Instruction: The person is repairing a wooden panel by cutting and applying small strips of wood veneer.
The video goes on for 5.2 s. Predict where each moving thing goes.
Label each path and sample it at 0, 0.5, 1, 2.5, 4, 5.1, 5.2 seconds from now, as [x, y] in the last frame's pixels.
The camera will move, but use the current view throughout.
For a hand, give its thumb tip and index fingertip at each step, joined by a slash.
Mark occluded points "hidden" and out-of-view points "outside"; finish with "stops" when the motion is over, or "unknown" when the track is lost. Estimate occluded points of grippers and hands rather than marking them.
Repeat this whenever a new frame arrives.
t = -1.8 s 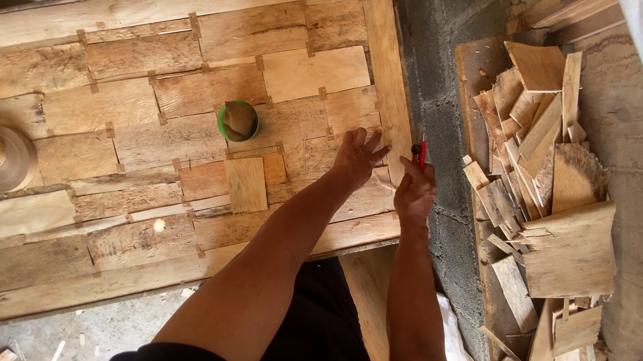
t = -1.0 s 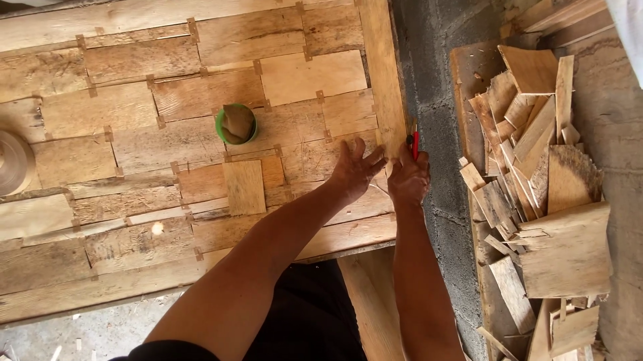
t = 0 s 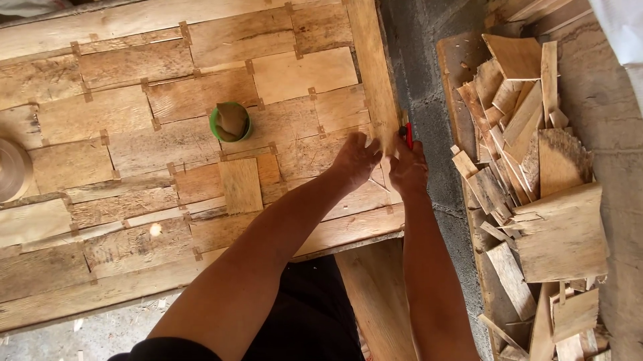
red utility knife: [408, 135] [423, 142] [411, 177] [407, 258] [142, 258] [79, 220] [79, 220]
roll of brown paper tape: [3, 170] [3, 170] [3, 170] [3, 170] [23, 192] [13, 195] [13, 195]
left hand: [358, 171]/[377, 154] [371, 166]/[393, 150] [372, 164]/[393, 151] [348, 255]/[357, 238] [25, 191]/[33, 192] [71, 233]/[66, 215] [71, 233]/[65, 216]
right hand: [390, 161]/[398, 134] [403, 159]/[409, 137] [387, 193]/[394, 186] [384, 265]/[386, 261] [152, 280]/[149, 275] [90, 214]/[77, 212] [95, 214]/[76, 213]

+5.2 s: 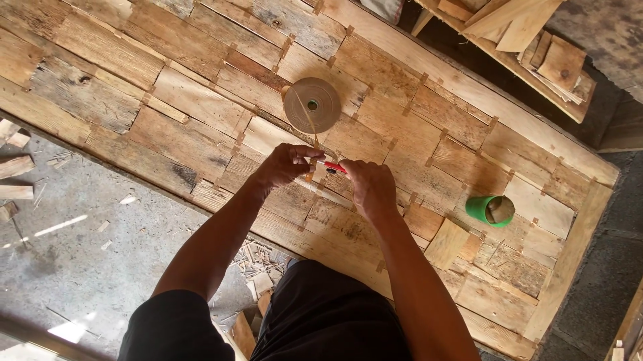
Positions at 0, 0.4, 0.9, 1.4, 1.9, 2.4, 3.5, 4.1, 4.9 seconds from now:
red utility knife: [337, 167] [332, 175] [384, 219] [426, 262] [447, 280] [443, 281] [441, 281] [427, 275] [465, 286]
small brown tape strip: [310, 172] [318, 170] [325, 185] [366, 212] [387, 222] [388, 227] [379, 227] [377, 232] [417, 236]
left hand: [316, 168]/[323, 153] [316, 172]/[327, 158] [328, 185]/[319, 151] [369, 218]/[372, 206] [386, 232]/[396, 219] [388, 231]/[395, 221] [380, 231]/[385, 220] [379, 236]/[383, 228] [404, 236]/[410, 224]
right hand: [354, 175]/[342, 162] [344, 183]/[344, 174] [380, 222]/[383, 211] [408, 244]/[407, 234] [421, 253]/[423, 242] [420, 258]/[420, 244] [418, 259]/[417, 247] [411, 262]/[406, 247] [435, 252]/[442, 242]

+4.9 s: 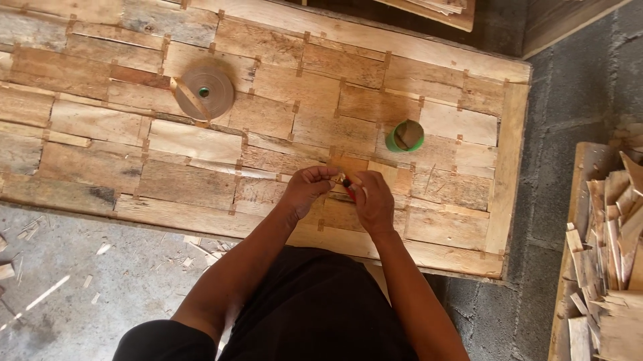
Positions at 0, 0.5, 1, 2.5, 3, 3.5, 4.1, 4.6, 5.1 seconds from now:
small brown tape strip: [340, 178] [382, 167] [396, 156] [404, 144] [400, 141] [400, 138] [414, 137] [408, 140] [404, 138]
left hand: [330, 182]/[334, 170] [378, 174]/[381, 170] [394, 153]/[394, 154] [404, 138]/[380, 141] [397, 134]/[381, 142] [400, 135]/[380, 142] [392, 126]/[381, 141] [402, 141]/[398, 143] [405, 136]/[397, 143]
right hand: [357, 185]/[360, 173] [387, 168]/[387, 166] [402, 154]/[401, 155] [411, 142]/[411, 146] [401, 145]/[407, 147] [407, 143]/[407, 139] [419, 141]/[420, 138] [415, 143]/[417, 142] [407, 134]/[420, 129]

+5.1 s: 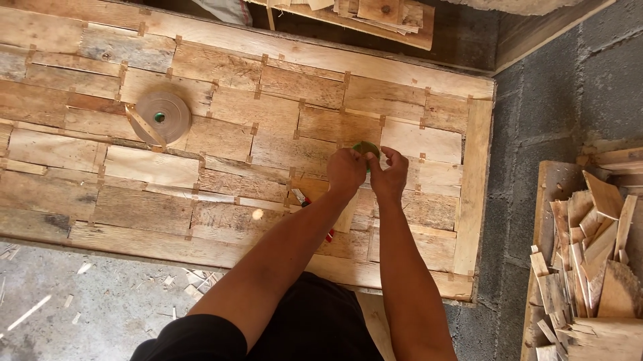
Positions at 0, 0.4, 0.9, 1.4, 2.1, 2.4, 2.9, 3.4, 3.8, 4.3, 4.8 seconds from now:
small brown tape strip: [367, 157] [367, 155] [371, 157] [368, 157] [403, 178] [458, 243] [460, 226] [459, 224] [454, 222] [456, 194] [454, 192]
left hand: [367, 156]/[361, 163] [362, 157]/[360, 162] [359, 158]/[357, 159] [362, 157]/[358, 161] [363, 156]/[355, 161] [391, 198]/[388, 197] [423, 238]/[428, 228] [428, 231]/[438, 219] [424, 231]/[436, 219] [419, 216]/[434, 196] [426, 207]/[446, 191]
right hand: [370, 154]/[384, 149] [374, 150]/[379, 151] [375, 155]/[385, 151] [369, 156]/[371, 158] [407, 179]/[408, 180] [462, 234]/[462, 234] [464, 226]/[461, 226] [461, 223]/[460, 224] [456, 222]/[455, 225] [459, 194]/[456, 197] [453, 193]/[453, 197]

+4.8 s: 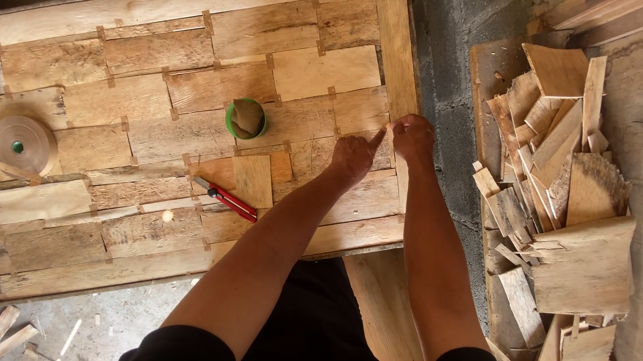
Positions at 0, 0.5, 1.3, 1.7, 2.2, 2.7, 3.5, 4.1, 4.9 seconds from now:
small brown tape strip: hidden hidden hidden hidden hidden hidden [317, 185] [273, 179] [254, 138]
left hand: [362, 154]/[382, 126] [366, 153]/[382, 125] [364, 151]/[382, 126] [360, 154]/[377, 120] [366, 158]/[353, 117] [333, 168]/[320, 141] [312, 178]/[312, 173] [267, 174]/[271, 175] [243, 148]/[247, 139]
right hand: [394, 124]/[397, 128] [394, 123]/[398, 127] [395, 120]/[407, 124] [387, 122]/[409, 123] [394, 122]/[410, 121] [402, 121]/[410, 121] [320, 180]/[320, 181] [274, 173]/[274, 176] [255, 133]/[262, 139]

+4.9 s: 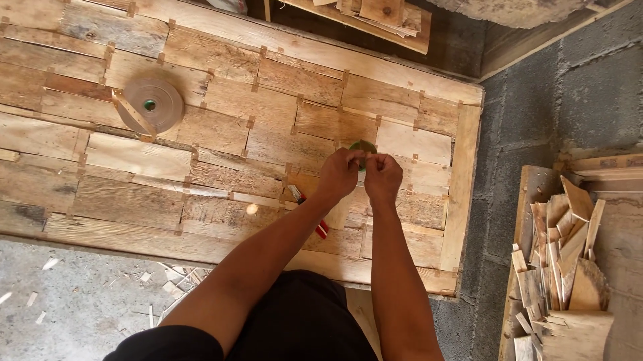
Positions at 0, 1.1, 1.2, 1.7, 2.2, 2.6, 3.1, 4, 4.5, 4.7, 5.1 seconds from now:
small brown tape strip: [367, 156] [374, 147] [373, 148] [371, 151] [368, 150] [369, 150] [372, 200] [448, 238] [441, 225] stops
left hand: [358, 160]/[361, 155] [369, 137]/[350, 122] [371, 142]/[360, 126] [368, 150]/[362, 133] [366, 149]/[359, 133] [362, 150]/[356, 136] [372, 197]/[367, 180] [407, 257]/[410, 245] [422, 246]/[435, 234] stops
right hand: [369, 153]/[368, 159] [378, 148]/[375, 154] [376, 148]/[374, 153] [374, 152]/[374, 155] [371, 150]/[385, 152] [384, 150]/[393, 150] [377, 201]/[375, 201] [454, 241]/[449, 239] [446, 227]/[445, 227] stops

